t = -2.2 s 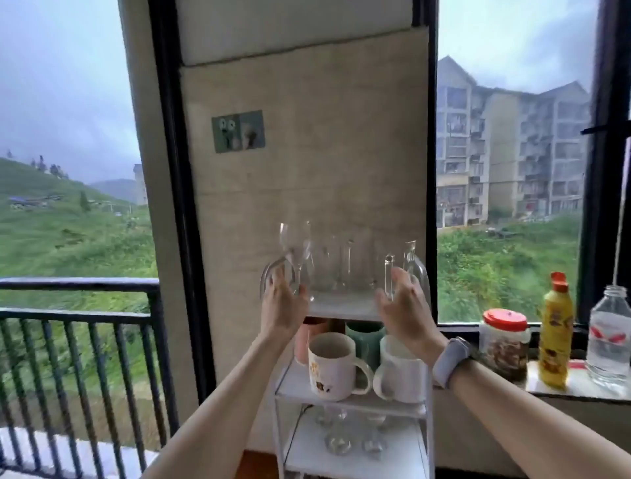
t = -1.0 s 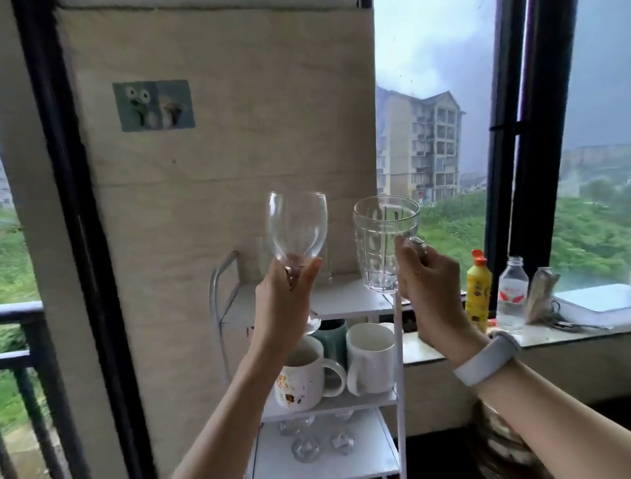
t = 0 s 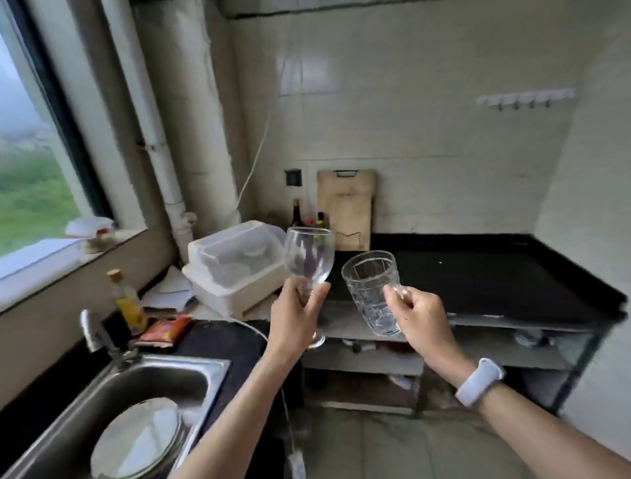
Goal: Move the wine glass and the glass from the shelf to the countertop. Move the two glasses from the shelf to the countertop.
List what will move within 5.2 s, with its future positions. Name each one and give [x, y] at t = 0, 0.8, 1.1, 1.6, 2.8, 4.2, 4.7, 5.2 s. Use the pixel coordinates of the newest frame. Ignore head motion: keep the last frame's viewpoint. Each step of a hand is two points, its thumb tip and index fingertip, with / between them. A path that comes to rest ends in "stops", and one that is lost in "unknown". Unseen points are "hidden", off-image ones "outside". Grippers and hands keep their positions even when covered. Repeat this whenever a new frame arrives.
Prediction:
clear wine glass: [310, 269] [426, 217] [430, 222] [415, 234] [412, 237] hidden hidden hidden
faceted glass mug: [375, 292] [459, 239] [456, 238] [440, 240] [429, 237] hidden hidden hidden
left hand: [323, 283]/[312, 293] [435, 213]/[428, 219] [438, 217]/[433, 221] [424, 232]/[421, 234] [416, 240]/[410, 240] outside unknown
right hand: [382, 286]/[407, 317] [462, 222]/[470, 233] [458, 223]/[460, 232] [444, 230]/[447, 236] [431, 239]/[433, 241] [215, 411]/[190, 430] unknown

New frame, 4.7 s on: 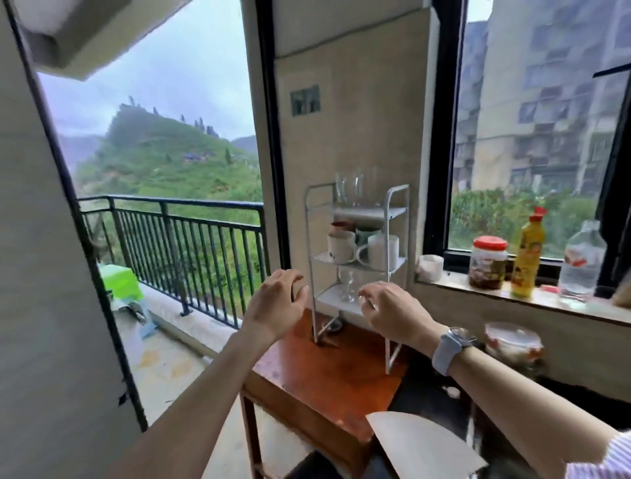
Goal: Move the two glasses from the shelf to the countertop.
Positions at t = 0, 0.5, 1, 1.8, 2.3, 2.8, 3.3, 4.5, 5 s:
ribbed glass mug: [342, 189] [342, 189] [339, 184] [324, 171] [365, 154] outside hidden hidden hidden
smooth curved glass mug: [357, 188] [357, 188] [358, 182] [351, 181] [400, 173] outside hidden hidden hidden
left hand: [305, 288]/[301, 278] [308, 208]/[309, 204] [342, 183]/[345, 185] [321, 165]/[325, 173] [364, 151]/[370, 159] outside unknown
right hand: [364, 299]/[362, 305] [344, 213]/[342, 212] [357, 183]/[352, 188] [356, 173]/[356, 177] [415, 169]/[409, 173] outside unknown

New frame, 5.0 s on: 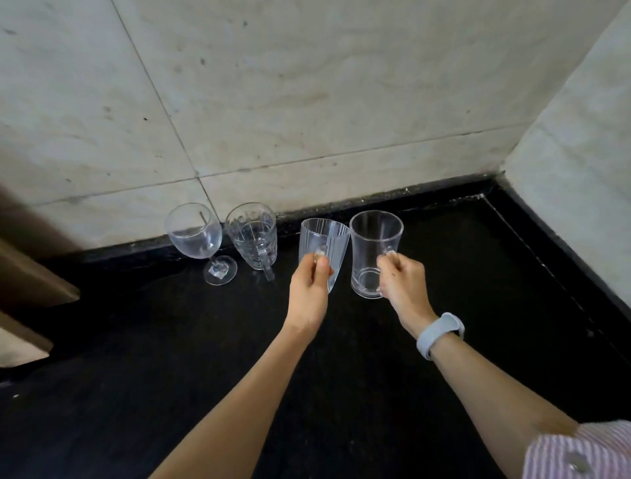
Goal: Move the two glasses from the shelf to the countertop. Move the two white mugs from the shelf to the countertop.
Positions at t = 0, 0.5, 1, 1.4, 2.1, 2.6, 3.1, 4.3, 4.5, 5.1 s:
ribbed glass mug: [323, 252] [310, 221] [300, 224] [308, 223] stops
smooth curved glass mug: [374, 253] [360, 219] stops
left hand: [324, 257]/[330, 271] [321, 241]/[327, 242] [318, 255]/[315, 246] [244, 307]/[232, 278] unknown
right hand: [379, 262]/[387, 277] [366, 237]/[365, 253] [362, 236]/[368, 241] [299, 281]/[297, 257] unknown

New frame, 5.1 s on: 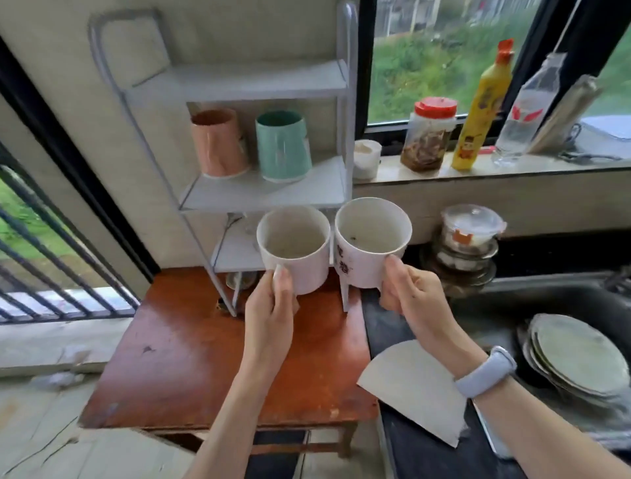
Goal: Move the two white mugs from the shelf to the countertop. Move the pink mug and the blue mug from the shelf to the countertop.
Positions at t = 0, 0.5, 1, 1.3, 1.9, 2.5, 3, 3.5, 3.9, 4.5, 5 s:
white mug with orange cartoon print: [294, 249] outside hidden hidden hidden hidden hidden hidden hidden hidden hidden
white mug with dark print: [372, 242] outside hidden hidden hidden hidden hidden hidden hidden hidden hidden
left hand: [284, 267]/[292, 300] outside unknown
right hand: [386, 254]/[399, 298] outside unknown

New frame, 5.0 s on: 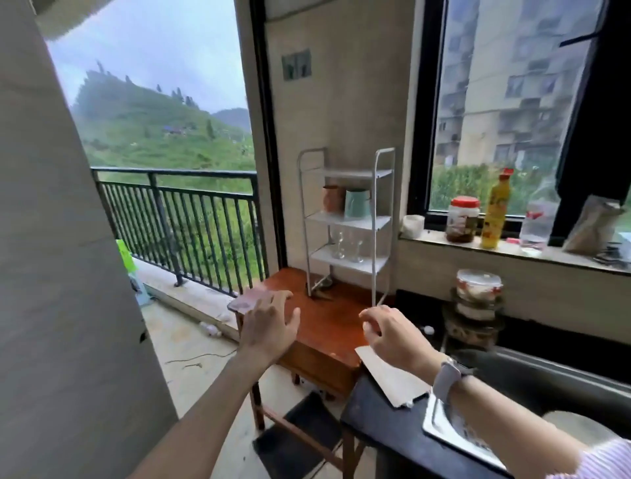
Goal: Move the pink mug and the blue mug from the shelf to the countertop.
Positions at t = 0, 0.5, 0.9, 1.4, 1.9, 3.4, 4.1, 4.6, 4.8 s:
pink mug: [333, 198] [333, 198] [333, 198] [329, 199] [326, 199] outside hidden hidden hidden
blue-green mug: [357, 203] [357, 203] [357, 203] [353, 202] [351, 205] outside hidden hidden hidden
left hand: [296, 310]/[291, 295] [289, 221]/[289, 216] [314, 206]/[316, 203] [328, 196]/[327, 198] [323, 195]/[325, 206] [599, 404]/[614, 418] unknown
right hand: [365, 323]/[359, 316] [328, 232]/[327, 233] [344, 212]/[349, 210] [351, 201]/[346, 204] [351, 205]/[347, 208] outside unknown

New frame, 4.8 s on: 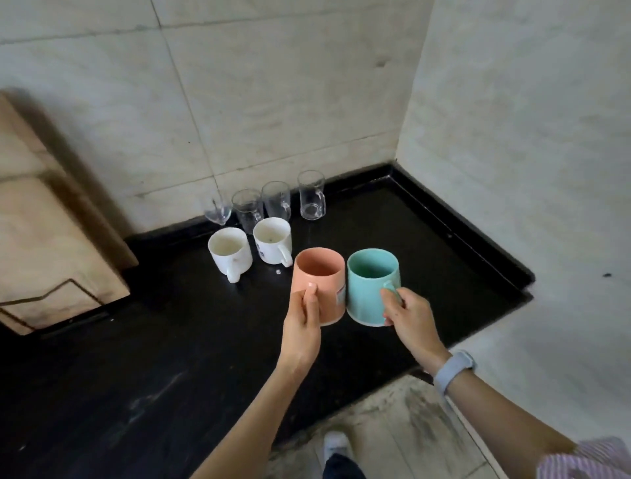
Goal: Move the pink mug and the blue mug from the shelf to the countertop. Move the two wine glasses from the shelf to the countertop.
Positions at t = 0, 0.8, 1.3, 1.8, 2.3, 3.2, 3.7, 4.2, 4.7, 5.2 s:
pink mug: [318, 285] [313, 218] [311, 220] [307, 214] hidden hidden hidden hidden hidden hidden
blue-green mug: [374, 286] [346, 215] [345, 215] [348, 204] hidden hidden hidden hidden hidden hidden
left hand: [314, 285]/[321, 294] [319, 237]/[322, 242] [321, 244]/[322, 247] [277, 237]/[268, 230] unknown
right hand: [383, 287]/[387, 309] [353, 229]/[354, 239] [350, 232]/[349, 242] [306, 217]/[301, 210] outside unknown

